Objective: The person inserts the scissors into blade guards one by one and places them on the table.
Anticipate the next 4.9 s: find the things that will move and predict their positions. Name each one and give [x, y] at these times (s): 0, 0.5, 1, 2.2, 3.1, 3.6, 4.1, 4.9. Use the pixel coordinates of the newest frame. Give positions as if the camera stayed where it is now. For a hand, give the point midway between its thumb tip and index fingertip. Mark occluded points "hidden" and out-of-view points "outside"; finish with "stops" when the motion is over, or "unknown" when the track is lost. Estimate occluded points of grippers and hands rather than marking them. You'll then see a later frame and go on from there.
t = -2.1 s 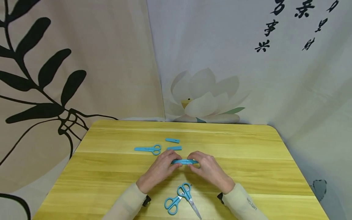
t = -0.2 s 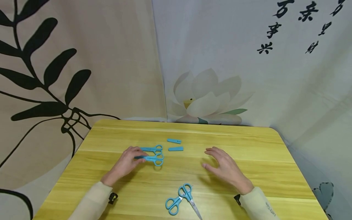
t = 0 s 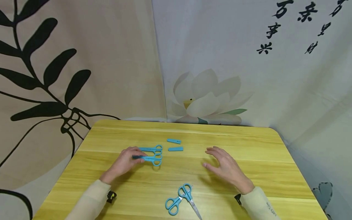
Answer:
blue-handled scissors: [190, 199] [190, 199] [190, 199] [190, 198] [199, 188] [200, 187] [201, 188] [204, 179]
left hand: [142, 159] [141, 160] [141, 160] [148, 161] [149, 164] [150, 166] [151, 168] [168, 157]
right hand: [201, 158] [200, 158] [199, 159] [180, 194] [202, 185] [196, 188] [198, 188] [202, 180]

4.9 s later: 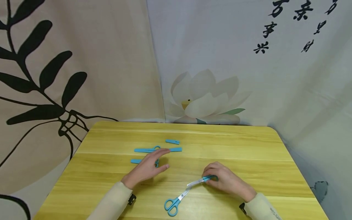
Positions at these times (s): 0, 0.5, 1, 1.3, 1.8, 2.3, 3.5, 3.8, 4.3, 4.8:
blue-handled scissors: [203, 180] [205, 179] [205, 178] [205, 178] [204, 176] [202, 172] [199, 163] stops
blue blade guard: [175, 150] [175, 150] [175, 150] [175, 149] [176, 150] [176, 151] [174, 161] stops
left hand: [167, 158] [174, 150] [174, 148] [175, 149] [176, 150] [176, 151] [174, 162] stops
right hand: [200, 181] [203, 180] [203, 179] [203, 179] [203, 178] [200, 173] [198, 164] [197, 164] [196, 165] [194, 164]

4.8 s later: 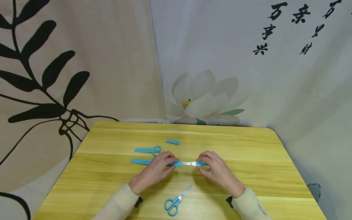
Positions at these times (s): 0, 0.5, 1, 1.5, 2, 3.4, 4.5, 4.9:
blue-handled scissors: [196, 164] [194, 162] [192, 162] [191, 164] [188, 167] [187, 163] stops
right hand: [194, 165] [192, 163] [191, 163] [189, 165] [186, 168] [184, 164] stops

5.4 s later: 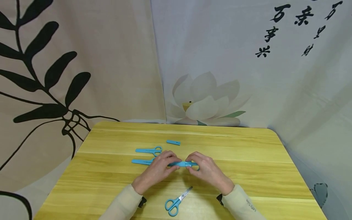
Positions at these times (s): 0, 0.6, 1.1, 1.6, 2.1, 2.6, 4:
blue-handled scissors: [186, 164] [184, 165] [180, 166] [168, 170] [154, 172] [146, 175] [143, 177]
blue blade guard: [178, 164] [177, 165] [171, 166] [158, 169] [144, 172] [136, 174] [134, 175]
left hand: [178, 165] [176, 167] [170, 167] [158, 170] [146, 172] [139, 174] [138, 174]
right hand: [183, 165] [182, 166] [183, 162] [189, 160] [190, 161] [190, 162] [187, 167]

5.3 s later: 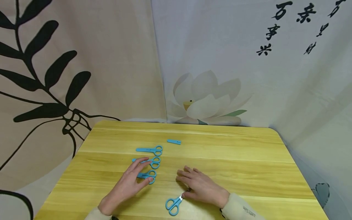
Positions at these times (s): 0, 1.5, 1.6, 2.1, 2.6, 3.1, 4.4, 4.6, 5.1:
blue-handled scissors: [179, 199] [183, 190] [183, 192] [191, 181] [192, 179] [192, 178] [196, 173] stops
left hand: [149, 170] [148, 169] [148, 169] [150, 169] [151, 169] [149, 169] [164, 150] [167, 145] [169, 138]
right hand: [176, 187] [176, 192] [176, 195] [187, 198] [194, 183] [189, 179] [194, 175] stops

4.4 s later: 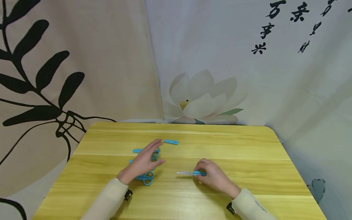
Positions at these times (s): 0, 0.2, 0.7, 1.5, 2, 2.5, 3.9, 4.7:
blue-handled scissors: [193, 174] [195, 173] [194, 173] [192, 176] [192, 176] [194, 174] [198, 167] [199, 166]
blue blade guard: [171, 142] [171, 142] [171, 142] [171, 143] [171, 143] [174, 143] [173, 154] [173, 161]
left hand: [161, 151] [164, 146] [166, 138] [170, 143] [169, 144] [172, 143] [173, 155] [173, 162]
right hand: [191, 175] [192, 175] [193, 175] [190, 178] [191, 178] [193, 176] [197, 170] [198, 168]

